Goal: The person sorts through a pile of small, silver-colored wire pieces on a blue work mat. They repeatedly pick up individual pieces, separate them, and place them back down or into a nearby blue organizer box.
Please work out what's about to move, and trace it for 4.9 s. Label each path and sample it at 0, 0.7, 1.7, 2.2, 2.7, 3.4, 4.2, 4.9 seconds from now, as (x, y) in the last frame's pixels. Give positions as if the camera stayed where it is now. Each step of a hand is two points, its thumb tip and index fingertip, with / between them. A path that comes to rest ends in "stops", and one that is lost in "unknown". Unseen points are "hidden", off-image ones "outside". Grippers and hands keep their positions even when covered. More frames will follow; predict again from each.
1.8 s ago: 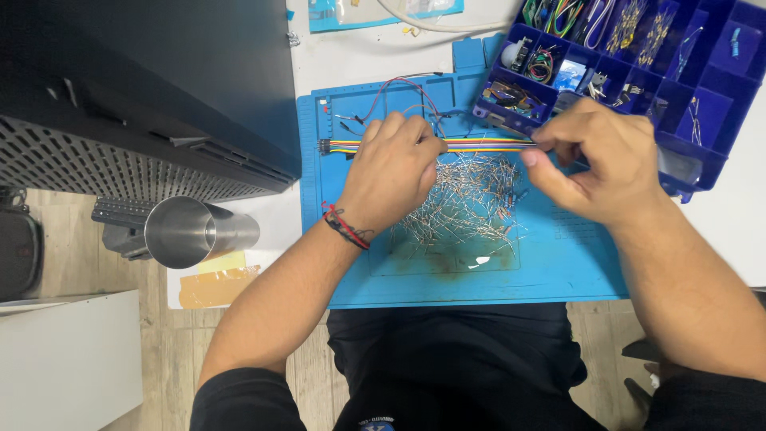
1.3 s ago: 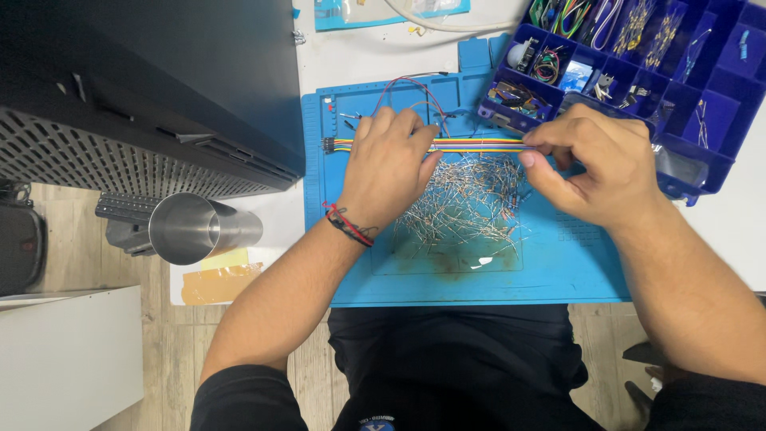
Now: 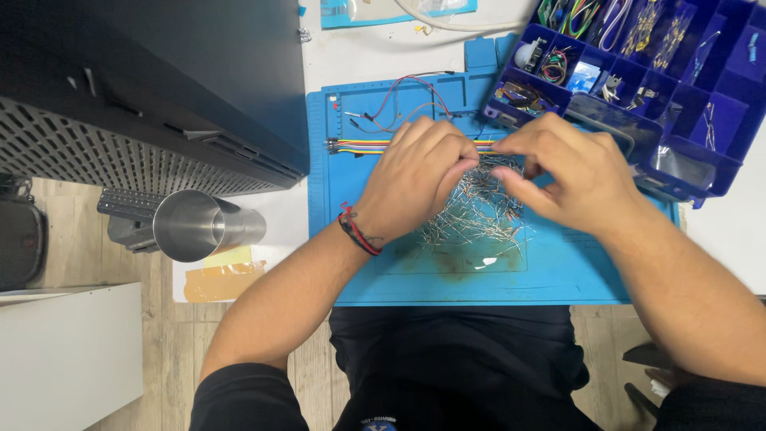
small resistor with silver leads: (481, 160) (492, 168) stops
left hand: (472, 161)/(466, 166) (484, 169)/(484, 161) (484, 173)/(487, 167) (487, 175)/(485, 167) (489, 178)/(492, 173) (487, 176)/(489, 170) stops
right hand: (496, 170)/(500, 149) (499, 165)/(501, 165) (496, 167)/(499, 168) (497, 166)/(501, 168) (492, 172)/(498, 176) (492, 173)/(499, 173) (492, 170)/(497, 164) (492, 174)/(496, 171)

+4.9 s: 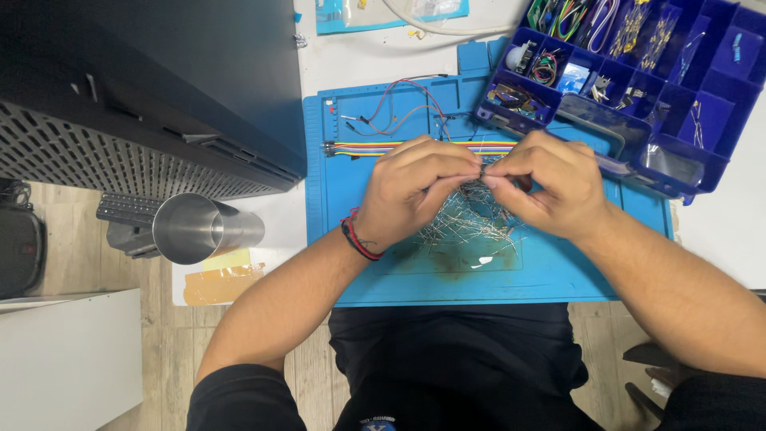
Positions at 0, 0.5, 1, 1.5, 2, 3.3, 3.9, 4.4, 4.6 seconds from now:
long rainbow ribbon cable: (381, 148) (381, 148) (381, 148) (381, 148) (381, 148) (381, 148) (381, 148) (426, 161) (424, 162)
left hand: (475, 172)/(482, 173) (473, 169)/(480, 167) (471, 169)/(475, 173) (474, 175)/(470, 175) (469, 169)/(473, 147) (417, 145)/(397, 154) (413, 156)/(400, 169) (403, 156)/(390, 157) (392, 154)/(384, 150)
right hand: (485, 174)/(489, 172) (490, 169)/(494, 166) (489, 169)/(494, 170) (484, 174)/(491, 175) (565, 137)/(564, 151) (540, 128)/(554, 126) (504, 145)/(502, 145) (500, 158)/(491, 147) (506, 166)/(489, 151)

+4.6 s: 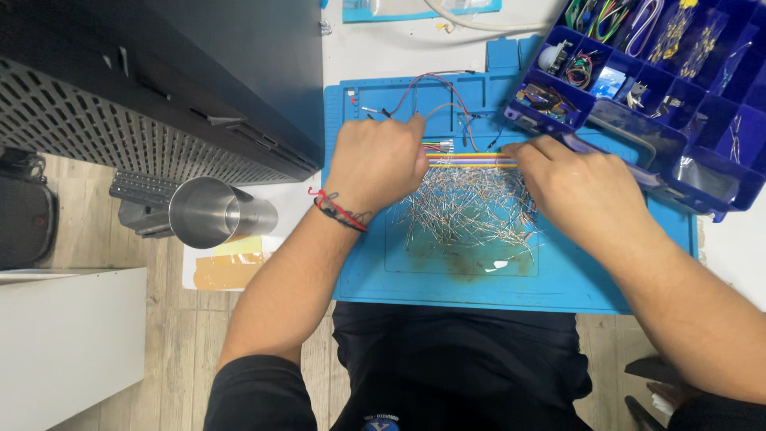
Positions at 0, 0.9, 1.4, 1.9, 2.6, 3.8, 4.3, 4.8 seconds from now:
long rainbow ribbon cable: (449, 159) (447, 147) (447, 144) (449, 144) (450, 158) (500, 156) stops
small resistor with silver leads: hidden hidden hidden hidden hidden (478, 178) (504, 174) (507, 172)
left hand: (414, 149)/(405, 144) (409, 155)/(408, 147) (413, 144)/(418, 130) (421, 169)/(411, 178) (417, 165)/(416, 168) (471, 204)/(469, 179) (496, 179)/(502, 176) (500, 176)/(505, 170)
right hand: (531, 168)/(515, 152) (526, 152)/(511, 145) (481, 187)/(492, 152) (478, 201)/(477, 160) (477, 213)/(469, 158) (493, 187)/(483, 177) (510, 175)/(515, 147) (514, 169)/(511, 169)

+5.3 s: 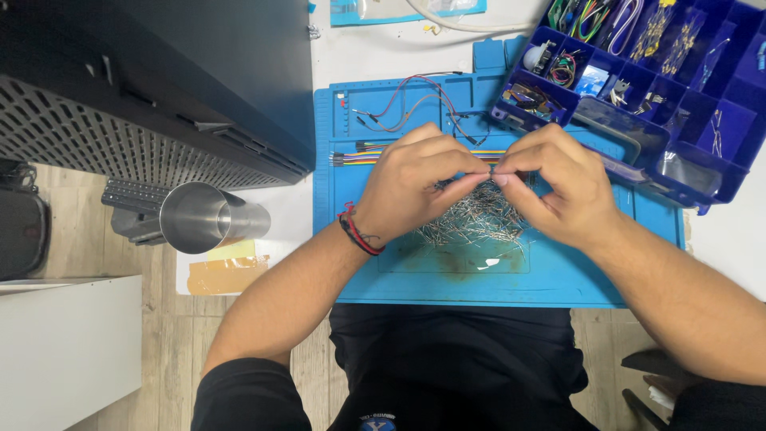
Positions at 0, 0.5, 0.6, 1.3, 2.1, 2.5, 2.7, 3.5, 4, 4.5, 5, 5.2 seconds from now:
small resistor with silver leads: (492, 170) (495, 171) (496, 173) (495, 168) (494, 177) (498, 172) (497, 171) (496, 172) (499, 177) (499, 177) (493, 174) (509, 165)
left hand: (481, 173)/(485, 170) (480, 170)/(485, 170) (480, 170)/(484, 170) (483, 171)/(486, 167) (486, 174)/(491, 172) (488, 175)/(496, 172) (486, 174)/(495, 172) (489, 175)/(495, 166) (489, 177)/(498, 175) (492, 181)/(497, 175) (484, 173)/(485, 168) (487, 181)/(487, 135)
right hand: (497, 169)/(497, 171) (490, 176)/(499, 162) (488, 174)/(494, 162) (502, 165)/(505, 161) (495, 175)/(499, 174) (499, 171)/(502, 170) (498, 170)/(502, 170) (503, 165)/(504, 165) (503, 169)/(507, 169) (501, 171)/(508, 170) (508, 169)/(510, 169) (521, 162)/(523, 161)

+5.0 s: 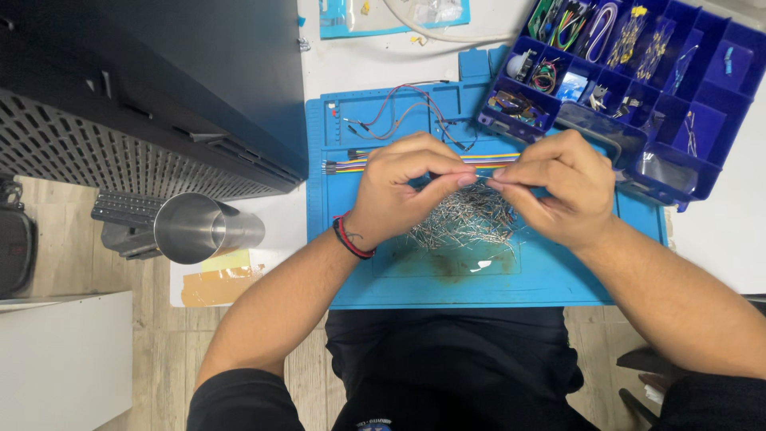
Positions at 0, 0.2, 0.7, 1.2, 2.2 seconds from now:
small resistor with silver leads: (482, 177) (497, 168) hidden hidden hidden
left hand: (473, 176)/(474, 171) (477, 183)/(475, 139) (448, 151)/(456, 152) (434, 150)/(448, 148) (426, 165)/(419, 173)
right hand: (496, 172)/(499, 171) (509, 165)/(510, 163) (705, 42)/(725, 39) (674, 60)/(745, 64) (468, 176)/(471, 163)

